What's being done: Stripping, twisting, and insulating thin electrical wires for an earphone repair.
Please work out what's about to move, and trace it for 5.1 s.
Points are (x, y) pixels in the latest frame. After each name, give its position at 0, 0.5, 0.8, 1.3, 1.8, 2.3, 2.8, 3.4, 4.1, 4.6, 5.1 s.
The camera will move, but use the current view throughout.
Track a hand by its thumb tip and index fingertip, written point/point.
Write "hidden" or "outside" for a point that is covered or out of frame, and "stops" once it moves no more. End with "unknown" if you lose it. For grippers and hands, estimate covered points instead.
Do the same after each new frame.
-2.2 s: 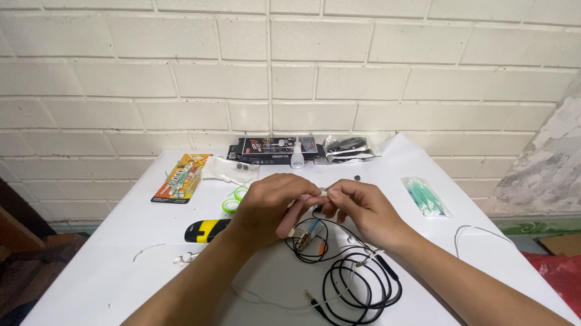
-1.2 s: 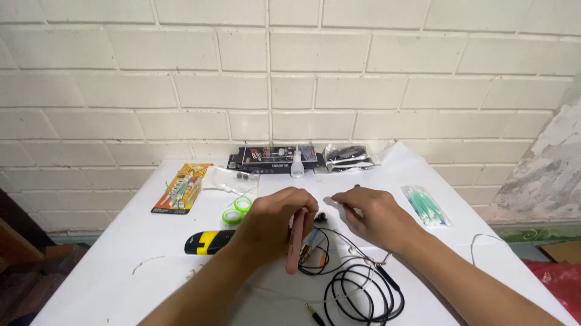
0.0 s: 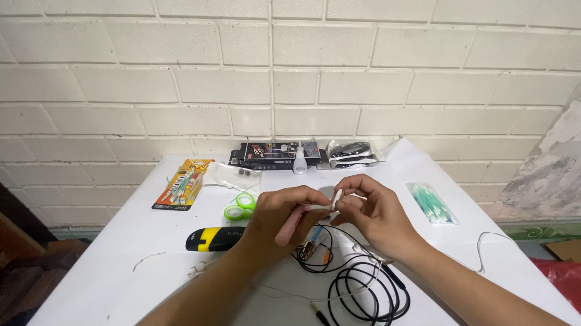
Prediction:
pink craft knife: (291, 223) (287, 217) (280, 212) (284, 212) (282, 214) (291, 206) (283, 201) (288, 219) (290, 215) (290, 220) (298, 210)
thin white earphone wire with inline remote: (336, 198) (333, 204) (330, 209) (330, 205) (329, 200) (329, 203) (332, 208) (335, 204) (339, 219) (333, 210) (340, 218)
left hand: (325, 206)/(327, 203) (322, 200)/(325, 201) (330, 201)/(331, 199) (319, 203)/(324, 198) (323, 205)/(320, 204) (324, 206)/(319, 203) (328, 213)/(327, 208) (329, 213)/(329, 203) (336, 222)/(321, 222) (321, 219)/(322, 211) (330, 221)/(321, 216)
right hand: (337, 208)/(334, 191) (334, 211)/(330, 194) (336, 209)/(331, 197) (329, 222)/(328, 197) (331, 217)/(326, 185) (329, 220)/(326, 190) (331, 229)/(331, 199) (335, 220)/(335, 188) (337, 238)/(338, 207) (334, 230)/(337, 192) (338, 236)/(337, 198)

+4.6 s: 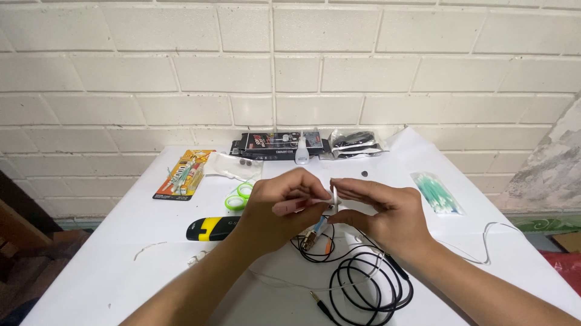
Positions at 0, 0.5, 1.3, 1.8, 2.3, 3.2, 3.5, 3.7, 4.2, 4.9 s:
pink craft knife: (290, 206) (299, 197) (300, 181) (306, 206) (300, 199) (304, 195) (297, 184) (299, 184) (301, 187) (297, 184)
thin white earphone wire with inline remote: (335, 197) (342, 205) (340, 199) (344, 197) (343, 189) (350, 194) (342, 194) (347, 205) stops
left hand: (322, 206)/(323, 198) (332, 208)/(323, 203) (334, 207)/(315, 191) (334, 200)/(320, 199) (327, 194)/(314, 202) (332, 203)/(318, 204) (332, 205)/(315, 198) (336, 213)/(317, 197) (338, 207)/(322, 197) (332, 204)/(315, 194)
right hand: (336, 217)/(339, 179) (339, 224)/(339, 185) (339, 204)/(336, 188) (339, 218)/(344, 174) (342, 202)/(343, 163) (339, 201)/(346, 208) (348, 202)/(347, 174) (348, 206)/(342, 187) (342, 208)/(341, 197) (347, 201)/(340, 185)

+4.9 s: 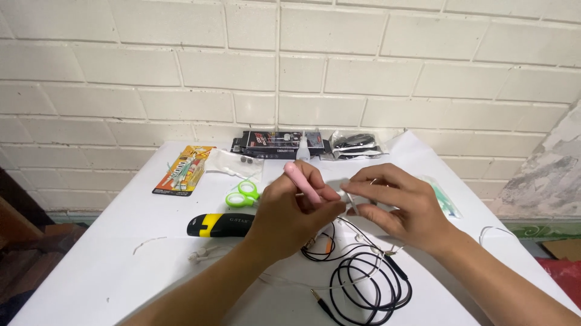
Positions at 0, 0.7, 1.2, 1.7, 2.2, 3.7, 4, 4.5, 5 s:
pink craft knife: (303, 185) (303, 183) (304, 185) (301, 182) (304, 184) (301, 186) (303, 184) (313, 196) (316, 193)
thin white earphone wire with inline remote: (351, 203) (351, 201) (353, 201) (352, 200) (350, 191) (359, 181) (345, 188) (342, 190) (337, 196)
left hand: (338, 206)/(321, 195) (339, 209)/(320, 189) (340, 205)/(325, 193) (342, 205)/(323, 181) (344, 208)/(327, 192) (339, 198)/(314, 205) (336, 196)/(321, 199) (329, 195)/(326, 200) (331, 200)/(323, 209)
right hand: (353, 203)/(346, 187) (353, 200)/(349, 184) (349, 214)/(352, 180) (356, 205)/(356, 180) (350, 192)/(346, 202) (360, 190)/(360, 175) (350, 207)/(348, 184) (347, 208)/(347, 188) (341, 208)/(338, 197)

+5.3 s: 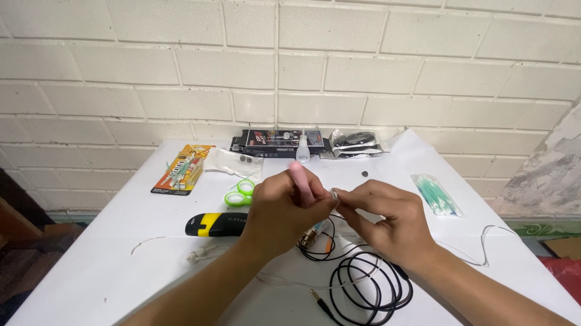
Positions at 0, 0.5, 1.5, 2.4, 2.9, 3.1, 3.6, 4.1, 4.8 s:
pink craft knife: (302, 184) (294, 178) (293, 174) (286, 179) (257, 140) (287, 173) (293, 179) (294, 180) (306, 191)
thin white earphone wire with inline remote: (333, 195) (339, 192) (312, 184) (323, 182) (334, 172) (330, 176) (321, 187) (330, 184) (362, 196)
left hand: (329, 196)/(318, 203) (336, 199)/(321, 188) (313, 196)/(306, 178) (306, 187)/(298, 175) (242, 143)/(254, 136) (272, 169)/(286, 169) (287, 178)/(296, 172) (301, 183)/(305, 174) (304, 187)/(302, 183)
right hand: (338, 206)/(335, 197) (344, 203)/(338, 189) (316, 193)/(315, 186) (325, 180)/(324, 176) (342, 178)/(337, 171) (325, 190)/(324, 167) (322, 192)/(319, 184) (330, 188)/(324, 183) (364, 206)/(362, 187)

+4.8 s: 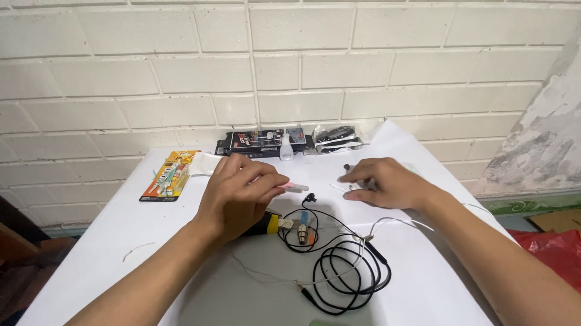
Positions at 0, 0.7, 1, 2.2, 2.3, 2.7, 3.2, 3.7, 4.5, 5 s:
pink craft knife: (287, 187) (300, 193) (301, 196) hidden hidden (305, 196) (303, 197) (305, 190) (306, 195) (303, 198)
thin white earphone wire with inline remote: (343, 187) (316, 199) (315, 199) (322, 202) stops
left hand: (285, 183)/(283, 179) (298, 190)/(299, 192) (300, 190)/(296, 197) (312, 187)/(304, 198) (311, 185)/(300, 198) (315, 187)/(298, 194) (308, 190)/(293, 196) (308, 190)/(301, 189) (306, 189)/(299, 190) (300, 193)/(291, 196)
right hand: (345, 196)/(343, 179) (329, 204)/(324, 207) (338, 210)/(321, 202) (337, 235)/(323, 217) stops

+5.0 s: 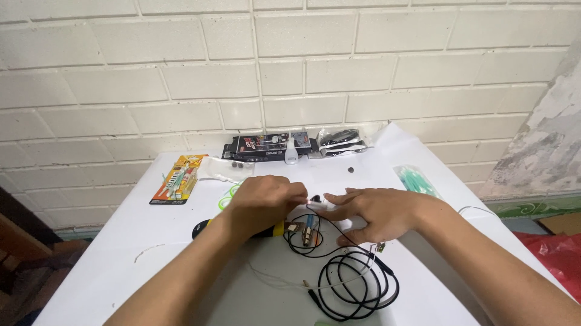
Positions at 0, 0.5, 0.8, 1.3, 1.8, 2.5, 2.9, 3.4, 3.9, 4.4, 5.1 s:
pink craft knife: (306, 201) (309, 203) (311, 204) (317, 201) (319, 199) (321, 197) (313, 202) (314, 203) (307, 197) stops
left hand: (303, 196)/(294, 199) (302, 193)/(291, 203) (310, 193)/(293, 203) (302, 193)/(297, 206) (298, 196)/(297, 206) (315, 193)/(307, 204) (312, 196)/(302, 202) (311, 197)/(297, 204) (307, 193)/(305, 193) (305, 190)/(303, 192) (301, 190)/(303, 193)
right hand: (338, 241)/(324, 216) (345, 244)/(329, 197) (340, 255)/(323, 211) (352, 254)/(327, 200) (341, 254)/(325, 219) (338, 245)/(322, 220) (339, 244)/(322, 219) (341, 246)/(323, 217) (339, 234)/(321, 211) (334, 233)/(320, 212) (334, 226)/(322, 214)

